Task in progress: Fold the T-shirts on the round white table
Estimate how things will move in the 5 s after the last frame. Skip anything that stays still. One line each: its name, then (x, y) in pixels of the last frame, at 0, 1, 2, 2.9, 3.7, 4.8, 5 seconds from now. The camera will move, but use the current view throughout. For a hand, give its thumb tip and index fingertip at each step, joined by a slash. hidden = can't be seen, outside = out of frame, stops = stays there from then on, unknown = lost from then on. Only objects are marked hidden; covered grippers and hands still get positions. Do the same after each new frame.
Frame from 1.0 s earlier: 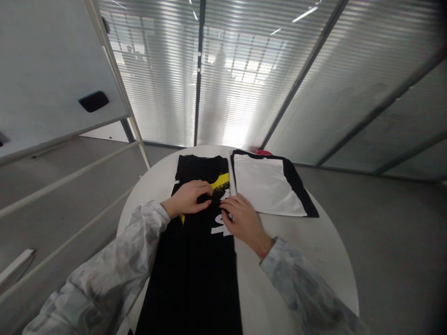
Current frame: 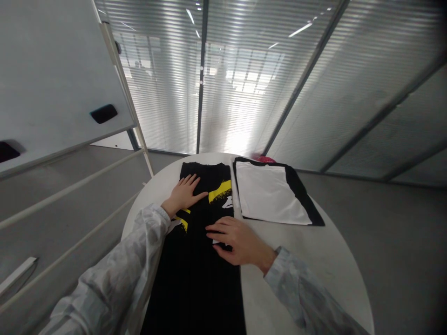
black T-shirt with white and yellow print: (201, 240) (202, 231) (202, 231) (202, 231) (205, 229) (202, 224) (204, 224)
left hand: (206, 194)/(201, 179) (185, 164)/(184, 165) (206, 191)/(205, 177) (176, 207)/(180, 198) (182, 227)/(186, 221) (181, 216)/(186, 211) (181, 219)/(185, 215)
right hand: (216, 246)/(205, 239) (216, 247)/(205, 238) (208, 284)/(195, 247) (235, 232)/(226, 230) (240, 232)/(225, 225) (238, 227)/(218, 216) (237, 224)/(219, 220)

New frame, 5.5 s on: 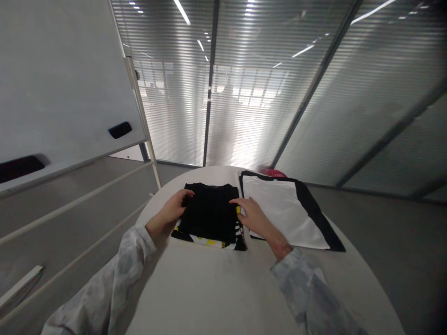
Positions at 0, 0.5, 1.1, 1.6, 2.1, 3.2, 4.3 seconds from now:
black T-shirt with white and yellow print: (210, 216) (210, 218) (210, 244) (209, 243) (210, 242) (208, 246) (209, 254)
left hand: (192, 206)/(195, 196) (191, 220)/(199, 217) (191, 215)/(192, 215) (194, 203)/(188, 216) (193, 201)/(189, 207) (180, 229)/(174, 234) (171, 309)/(179, 292)
right hand: (242, 214)/(231, 202) (236, 226)/(227, 221) (238, 239)/(234, 235) (237, 221)/(234, 222) (231, 219)/(227, 212) (241, 246)/(245, 254) (252, 293)/(252, 277)

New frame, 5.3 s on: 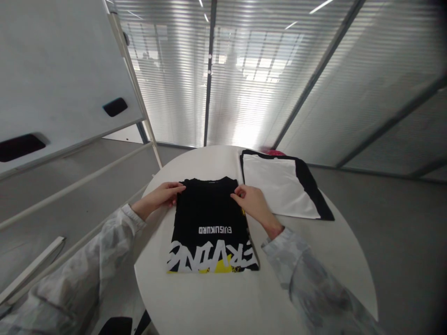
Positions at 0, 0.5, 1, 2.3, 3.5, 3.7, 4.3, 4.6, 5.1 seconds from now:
black T-shirt with white and yellow print: (212, 223) (211, 222) (211, 221) (211, 219) (214, 215) stops
left hand: (188, 188)/(183, 192) (187, 181)/(182, 188) (188, 184)/(184, 192) (188, 190)/(184, 194) (185, 183)/(182, 187) (183, 183)/(181, 187) (200, 205)/(198, 194) (201, 204)/(197, 185) (209, 215)/(209, 191)
right hand: (232, 194)/(235, 196) (236, 188)/(235, 188) (236, 188)/(235, 188) (236, 201)/(237, 197) (238, 194)/(239, 192) (235, 188)/(238, 192) (221, 197)/(218, 191) (218, 199)/(222, 184) (217, 219)/(216, 198)

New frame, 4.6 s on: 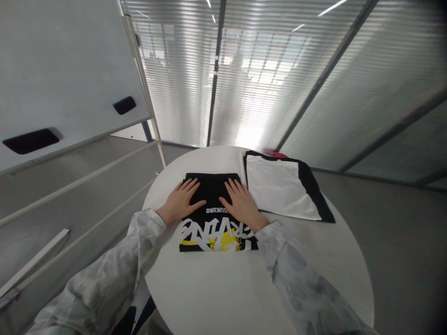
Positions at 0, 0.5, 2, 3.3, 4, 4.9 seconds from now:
black T-shirt with white and yellow print: (216, 210) (216, 210) (217, 217) (216, 222) (215, 221) (213, 184)
left hand: (205, 202)/(201, 183) (213, 212)/(213, 190) (187, 256)/(185, 253) (179, 229)/(179, 227) (202, 204)/(200, 186) (196, 159)/(189, 157)
right hand: (221, 198)/(226, 183) (220, 216)/(220, 196) (258, 238)/(259, 235) (256, 230)/(252, 224) (221, 218)/(226, 196) (234, 159)/(236, 154)

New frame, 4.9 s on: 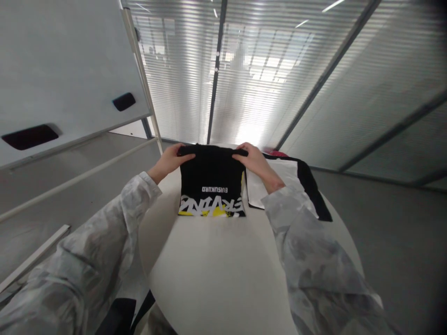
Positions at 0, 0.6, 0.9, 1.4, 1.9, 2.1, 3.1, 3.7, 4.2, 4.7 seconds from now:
black T-shirt with white and yellow print: (212, 181) (214, 215) (214, 222) (214, 221) (214, 221) (214, 221) (213, 163) (212, 213) stops
left hand: (196, 157)/(188, 155) (180, 242)/(184, 239) (187, 246)/(187, 245) (211, 201)/(211, 185) (199, 188)/(196, 177) (196, 186)/(192, 180) (195, 139)/(193, 135) (179, 253)/(185, 251) (208, 226)/(213, 201) (192, 183)/(184, 173)
right hand: (234, 157)/(235, 152) (248, 244)/(236, 239) (248, 267)/(237, 253) (214, 199)/(216, 184) (222, 190)/(229, 179) (228, 186)/(229, 180) (245, 141)/(244, 139) (249, 253)/(234, 250) (225, 233)/(221, 208) (234, 188)/(231, 177)

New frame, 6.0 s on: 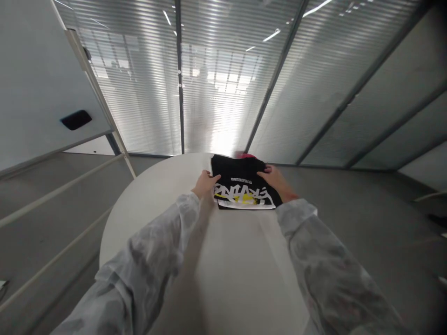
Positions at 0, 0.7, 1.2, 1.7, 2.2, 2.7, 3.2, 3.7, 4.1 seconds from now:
black T-shirt with white and yellow print: (242, 181) (244, 181) (245, 181) (245, 181) (245, 181) (245, 181) (244, 181) (242, 185) (240, 210)
stack of folded white and black T-shirts: (246, 207) (246, 207) (246, 207) (246, 207) (246, 207) (246, 207) (243, 209) (244, 215) (238, 259)
left hand: (224, 174)/(214, 175) (224, 196)/(220, 197) (240, 192)/(238, 179) (218, 204)/(217, 191) (197, 217)/(201, 205) (198, 215)/(202, 206) (223, 193)/(219, 193) (226, 201)/(219, 196) (210, 212)/(203, 212)
right hand: (259, 172)/(264, 168) (271, 192)/(272, 194) (246, 189)/(247, 178) (255, 191)/(259, 182) (226, 210)/(229, 192) (229, 206)/(227, 192) (257, 191)/(272, 187) (257, 196)/(266, 192) (264, 222)/(269, 212)

